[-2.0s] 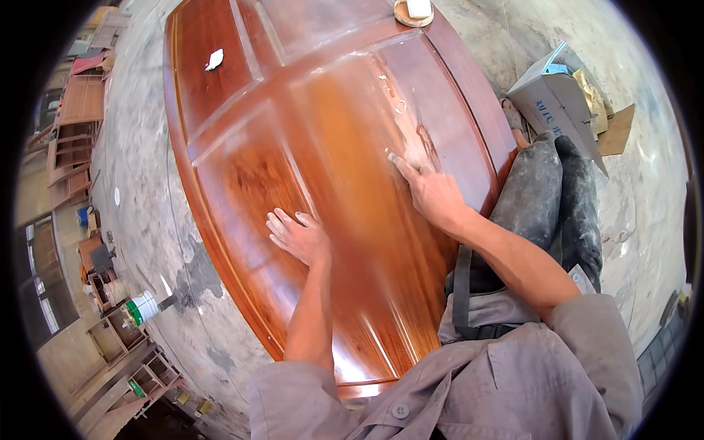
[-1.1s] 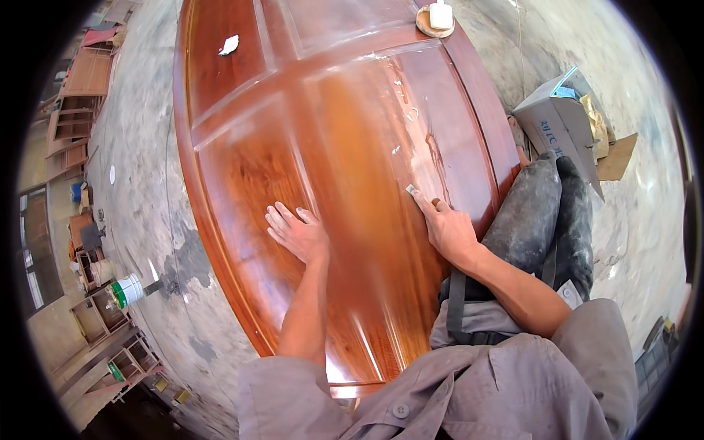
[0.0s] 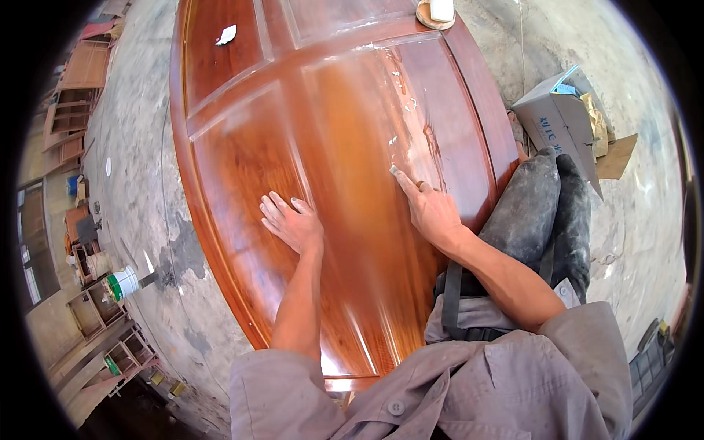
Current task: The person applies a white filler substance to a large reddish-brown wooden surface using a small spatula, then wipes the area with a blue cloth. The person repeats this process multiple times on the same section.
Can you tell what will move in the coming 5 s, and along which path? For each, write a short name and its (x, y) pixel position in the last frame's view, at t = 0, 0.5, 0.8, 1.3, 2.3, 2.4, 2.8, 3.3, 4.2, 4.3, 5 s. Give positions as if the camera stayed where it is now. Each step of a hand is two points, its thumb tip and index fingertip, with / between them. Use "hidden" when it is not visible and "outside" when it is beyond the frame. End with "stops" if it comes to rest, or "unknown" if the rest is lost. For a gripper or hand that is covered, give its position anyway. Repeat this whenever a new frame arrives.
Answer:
narrow metal spatula: (396, 173) (394, 173) (394, 170) (393, 170) (389, 154) (389, 158) (397, 169) (384, 121) (390, 134) (384, 115) (383, 122)
right hand: (420, 203)/(402, 173) (416, 200)/(398, 170) (417, 197)/(398, 166) (416, 203)/(401, 168) (411, 186)/(394, 155) (411, 183)/(392, 154) (417, 195)/(401, 164) (403, 148)/(387, 121) (408, 154)/(391, 128) (403, 140)/(388, 115) (399, 144)/(385, 120)

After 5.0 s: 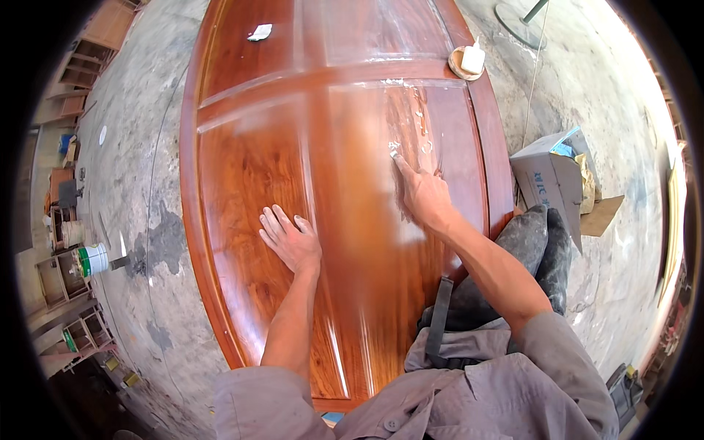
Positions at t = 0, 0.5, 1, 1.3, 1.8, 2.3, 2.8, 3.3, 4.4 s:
narrow metal spatula: (396, 157) (395, 151) (396, 151) (394, 145) (394, 129) (392, 144) (400, 141) (401, 158) (397, 124)
right hand: (407, 181)/(398, 155) (413, 179)/(398, 153) (412, 174)/(398, 148) (413, 167)/(398, 141) (406, 157)/(397, 134) (401, 165)/(396, 142) (418, 172)/(403, 142) (419, 179)/(401, 150) (415, 155)/(404, 129)

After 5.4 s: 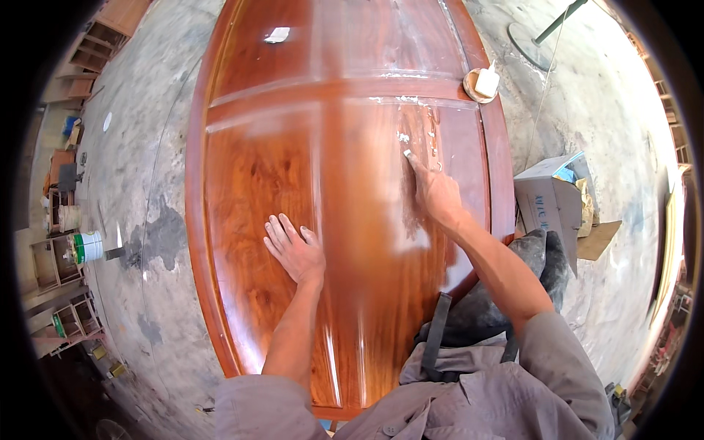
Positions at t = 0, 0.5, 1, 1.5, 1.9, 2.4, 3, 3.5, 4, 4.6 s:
narrow metal spatula: (409, 156) (410, 165) (405, 152) (419, 165) (421, 145) (418, 157) (419, 156) (426, 149) (424, 157) (424, 156)
right hand: (424, 183)/(414, 153) (420, 194)/(415, 162) (419, 180)/(410, 151) (431, 192)/(423, 161) (435, 171)/(421, 144) (433, 182)/(421, 151) (437, 178)/(423, 153) stops

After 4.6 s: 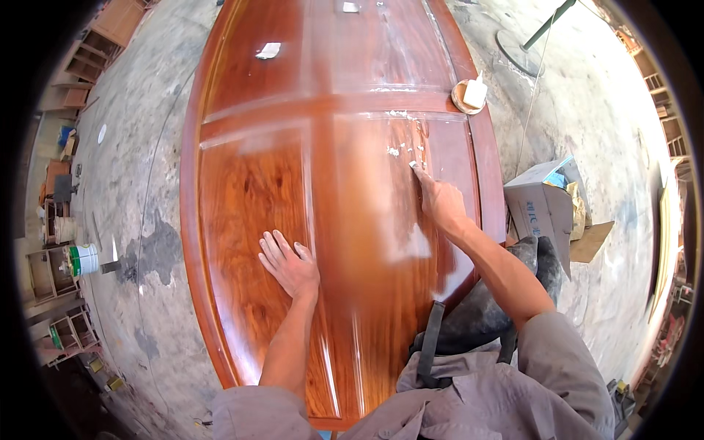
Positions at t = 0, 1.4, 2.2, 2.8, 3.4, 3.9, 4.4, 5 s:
narrow metal spatula: (415, 167) (418, 166) (412, 135) (412, 140) (410, 129) (399, 145) (393, 127) (394, 129)
right hand: (431, 188)/(419, 164) (433, 186)/(421, 160) (429, 167)/(417, 139) (427, 167)/(418, 142) (423, 158)/(416, 134) (416, 159)/(402, 137) (410, 153)/(398, 129) (411, 157)/(398, 131)

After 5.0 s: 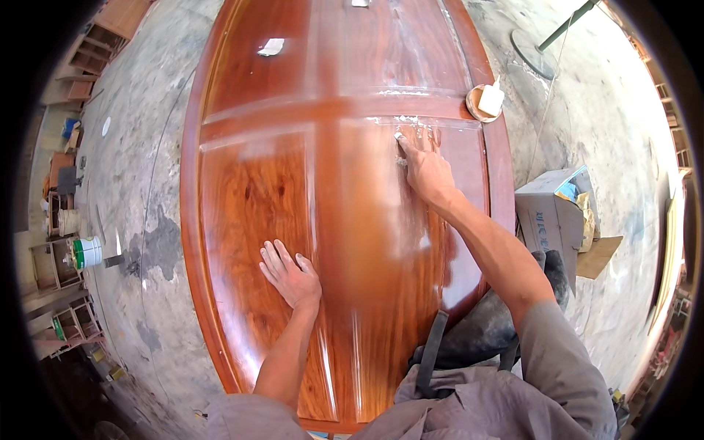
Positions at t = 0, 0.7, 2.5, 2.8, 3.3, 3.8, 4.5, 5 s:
narrow metal spatula: (400, 139) (399, 161) (591, 260) (575, 246) (554, 237) (553, 232) (551, 225) (541, 241)
left hand: (297, 257)/(275, 241) (295, 259)/(273, 243) (269, 252)/(252, 241) (277, 266)/(262, 254) (279, 268)/(264, 259) (302, 267)/(292, 258) (401, 250)/(378, 222) (400, 247)/(378, 216)
right hand: (417, 169)/(404, 141) (415, 177)/(402, 151) (582, 267)/(581, 268) (571, 255)/(570, 247) (550, 246)/(552, 247) (543, 246)/(545, 249) (551, 229)/(548, 225) (544, 240)/(541, 249)

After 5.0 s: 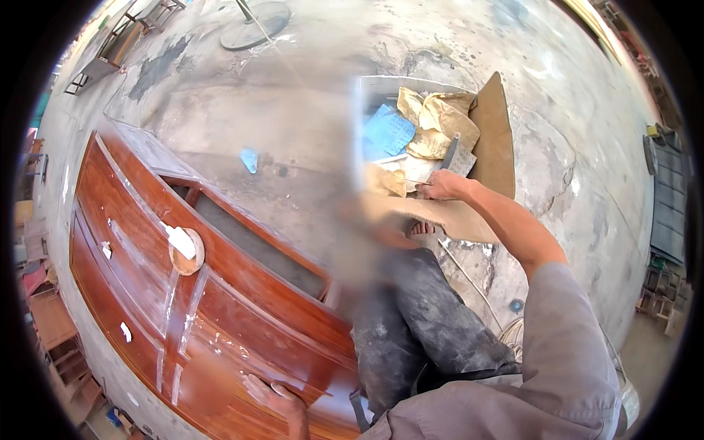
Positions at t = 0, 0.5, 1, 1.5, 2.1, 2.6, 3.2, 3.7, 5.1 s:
narrow metal spatula: (422, 184) (402, 135) (450, 184) (342, 325) (317, 287) (310, 279) (304, 264) (314, 285) (296, 268)
white sandpaper sheet: (419, 173) (419, 173) (379, 163) (292, 299) (299, 287) stops
left hand: (276, 381)/(250, 373) (277, 382)/(251, 375) (271, 372)/(245, 367) (284, 308)/(266, 295) (295, 306)/(285, 283) (311, 306)/(281, 275) (317, 304)/(284, 271) stops
right hand: (421, 183)/(432, 186) (413, 137)/(412, 136) (415, 166)/(418, 168) (322, 319)/(321, 323) (341, 282)/(308, 291) (338, 264)/(302, 286) (338, 250)/(298, 270) (335, 261)/(301, 284) (333, 263)/(298, 282)

